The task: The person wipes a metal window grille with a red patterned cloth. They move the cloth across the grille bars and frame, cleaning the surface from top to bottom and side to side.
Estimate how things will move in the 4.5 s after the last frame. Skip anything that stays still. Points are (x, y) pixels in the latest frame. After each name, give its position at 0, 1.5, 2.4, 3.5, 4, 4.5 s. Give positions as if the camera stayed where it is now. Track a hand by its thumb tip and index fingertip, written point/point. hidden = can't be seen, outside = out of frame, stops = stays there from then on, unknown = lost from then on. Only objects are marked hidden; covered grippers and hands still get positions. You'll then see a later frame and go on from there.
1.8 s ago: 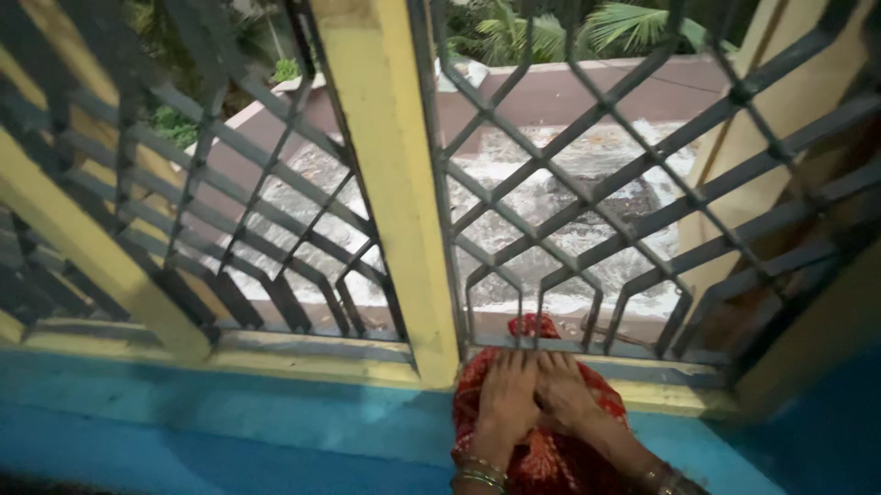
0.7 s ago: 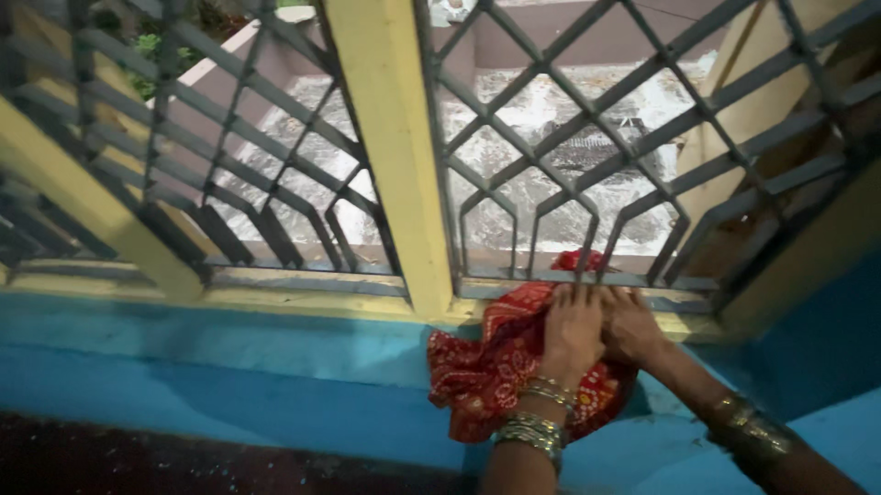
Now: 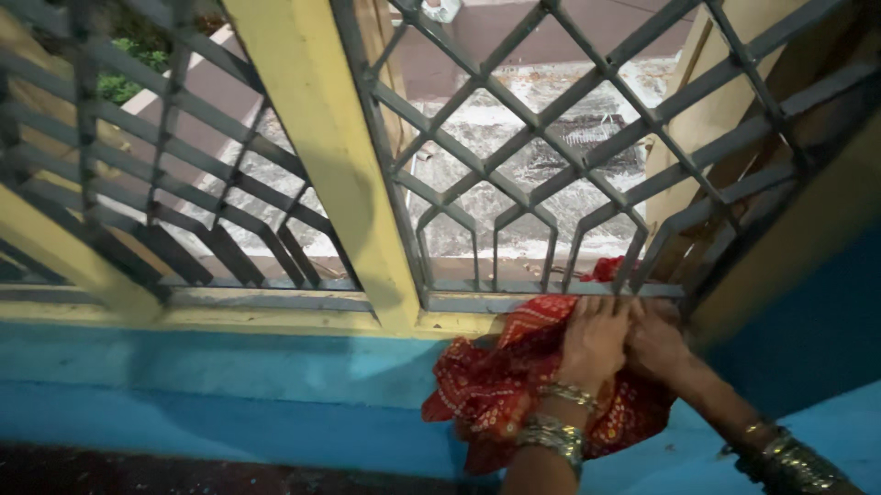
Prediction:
red patterned cloth: (534, 374) (525, 366) (478, 369) (523, 383) (509, 371) (510, 398)
left hand: (618, 349)/(625, 297) (507, 299)/(506, 272) (554, 315)/(551, 293) (482, 272)/(472, 257) (483, 267)/(484, 259) (492, 259)/(494, 256)
right hand: (620, 352)/(614, 318) (553, 316)/(548, 278) (508, 329)/(499, 304) (501, 310)/(516, 249) (503, 304)/(500, 274) (517, 352)/(496, 301)

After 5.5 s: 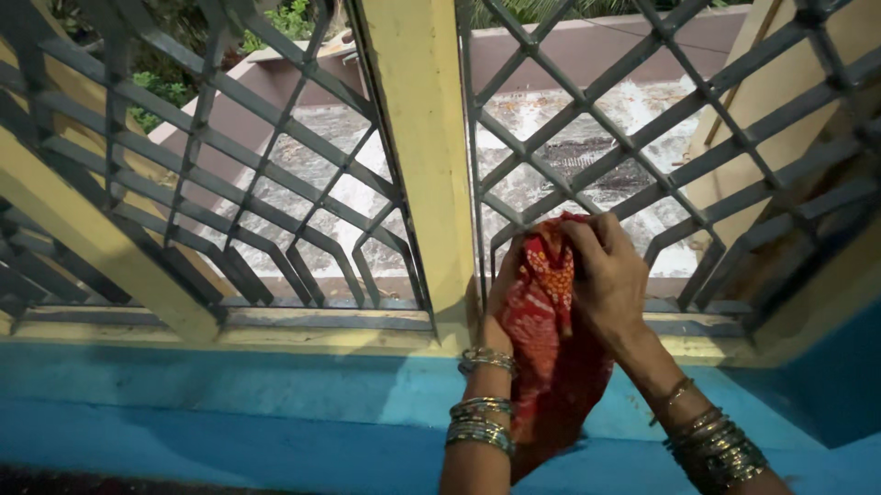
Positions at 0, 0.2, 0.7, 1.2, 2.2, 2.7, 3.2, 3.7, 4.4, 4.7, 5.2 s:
red patterned cloth: (551, 337) (542, 344) (551, 353) (551, 368) (559, 373) (588, 426) (491, 354) (497, 372) (544, 399) (680, 355) (670, 385)
left hand: (538, 265)/(542, 235) (506, 267)/(529, 241) (530, 264)/(540, 251) (550, 236)/(557, 234) (533, 276)/(544, 268) (529, 276)/(538, 266) (563, 301)/(541, 257) (543, 322)/(529, 285) (568, 352)/(554, 356) (631, 307)/(632, 286) (710, 310)/(707, 290)
right hand: (567, 254)/(560, 224) (561, 282)/(561, 217) (504, 261)/(573, 177) (547, 317)/(543, 276) (576, 365)/(565, 310) (563, 382)/(555, 347) (512, 322)/(521, 288) (522, 335)/(527, 306) (583, 390)/(561, 363) (734, 320)/(738, 292) (683, 309)/(674, 293)

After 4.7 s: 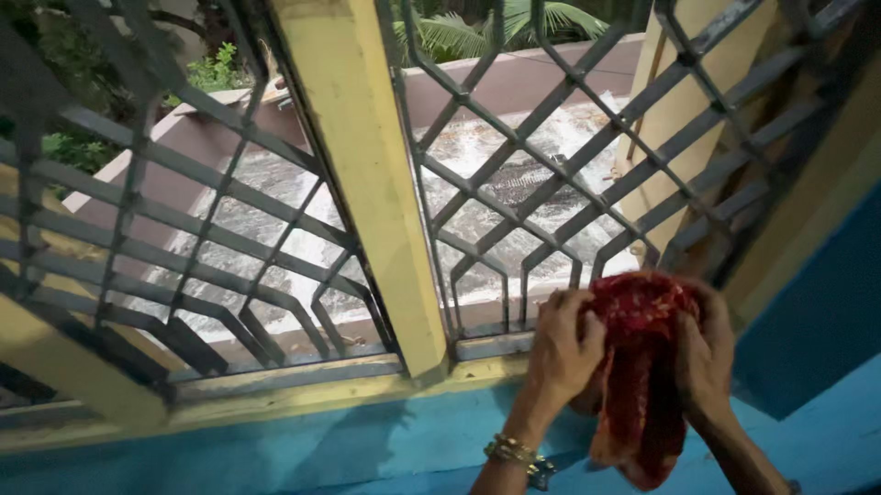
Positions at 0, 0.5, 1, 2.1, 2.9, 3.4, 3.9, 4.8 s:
red patterned cloth: (639, 357) (635, 386) (601, 361) (667, 373) (664, 367) (691, 301) (667, 315) (711, 358)
left hand: (589, 319)/(586, 299) (656, 311)/(650, 294) (651, 344)/(640, 309) (676, 278)/(647, 272) (673, 277)/(656, 281) (650, 284)/(651, 274) (635, 300)/(642, 274) (716, 296)/(696, 284)
right hand: (677, 317)/(676, 291) (634, 313)/(623, 299) (614, 341)/(611, 314) (639, 337)/(654, 289) (657, 326)/(666, 292) (707, 291)/(706, 239) (663, 287)/(663, 245) (723, 315)/(714, 286)

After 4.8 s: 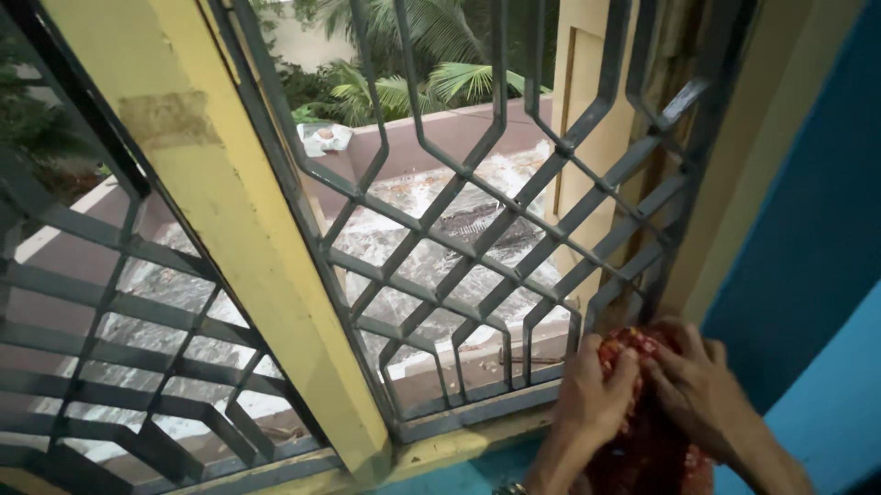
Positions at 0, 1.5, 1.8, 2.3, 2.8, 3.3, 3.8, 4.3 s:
red patterned cloth: (640, 412) (654, 385) (644, 400) (646, 392) (642, 406) (647, 369) (642, 387) (633, 403)
left hand: (633, 352)/(616, 339) (624, 256)/(614, 271) (622, 258)/(606, 272) (626, 263)/(625, 267) (626, 260)/(613, 265) (626, 258)/(612, 266) (631, 259)/(605, 273) (631, 262)/(615, 269)
right hand: (646, 367)/(635, 337) (631, 291)/(644, 278) (651, 315)/(656, 300) (642, 306)/(645, 285) (638, 304)/(655, 298) (675, 283)/(656, 290) (659, 293)/(668, 287) (641, 274)/(630, 283)

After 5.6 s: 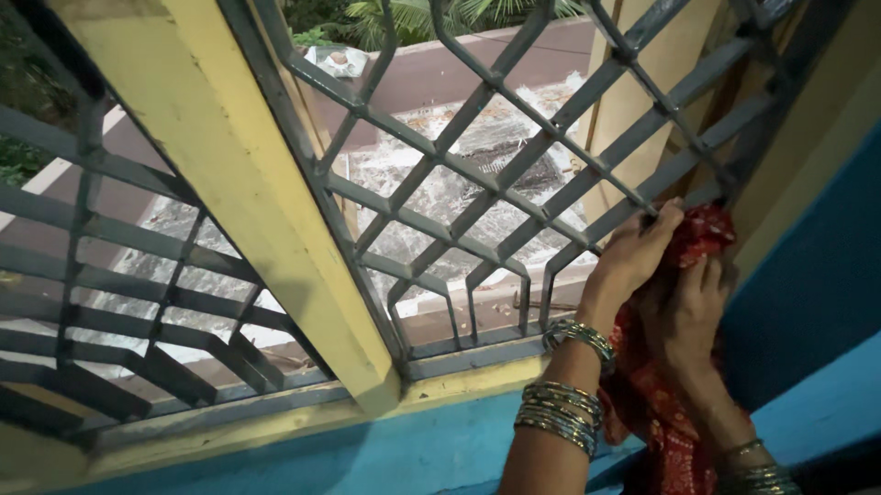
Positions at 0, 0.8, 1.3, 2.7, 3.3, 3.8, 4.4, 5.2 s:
red patterned cloth: (668, 357) (662, 378) (667, 353) (679, 341) (673, 356) (688, 342) (659, 349) (662, 329)
left hand: (679, 204)/(672, 207) (679, 203)/(660, 204) (676, 193)/(663, 199) (684, 202)/(655, 197) (673, 198)/(669, 194) (665, 202)/(667, 197) (652, 190)/(660, 187) (660, 195)/(662, 195)
right hand: (663, 279)/(692, 252) (681, 322)/(685, 296) (661, 263)/(682, 222) (682, 265)/(680, 217) (664, 252)/(671, 205) (727, 239)/(705, 211) (648, 235)/(645, 213) (673, 184)/(648, 179)

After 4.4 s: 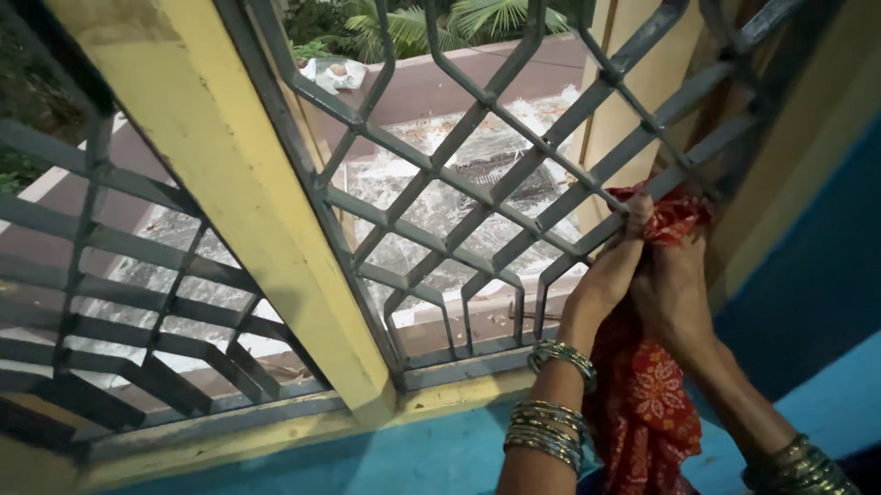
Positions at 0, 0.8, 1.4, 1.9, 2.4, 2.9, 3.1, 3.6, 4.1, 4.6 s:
red patterned cloth: (650, 357) (653, 338) (659, 356) (666, 324) (663, 356) (661, 346) (658, 354) (670, 379) (610, 342) (607, 366)
left hand: (641, 202)/(650, 199) (648, 208)/(651, 207) (651, 209)/(656, 206) (652, 217)/(656, 196) (662, 211)/(659, 202) (640, 210)/(665, 213) (637, 210)/(659, 210) (689, 255)/(665, 239) (589, 265)/(603, 227) (581, 285)/(595, 234)
right hand: (638, 246)/(635, 225) (661, 196)/(637, 192) (680, 270)/(676, 249) (662, 191)/(679, 173) (678, 243)/(682, 231) (680, 208)/(677, 198) (652, 244)/(648, 228) (660, 300)/(665, 272) (604, 279)/(597, 257) (589, 318)/(589, 297)

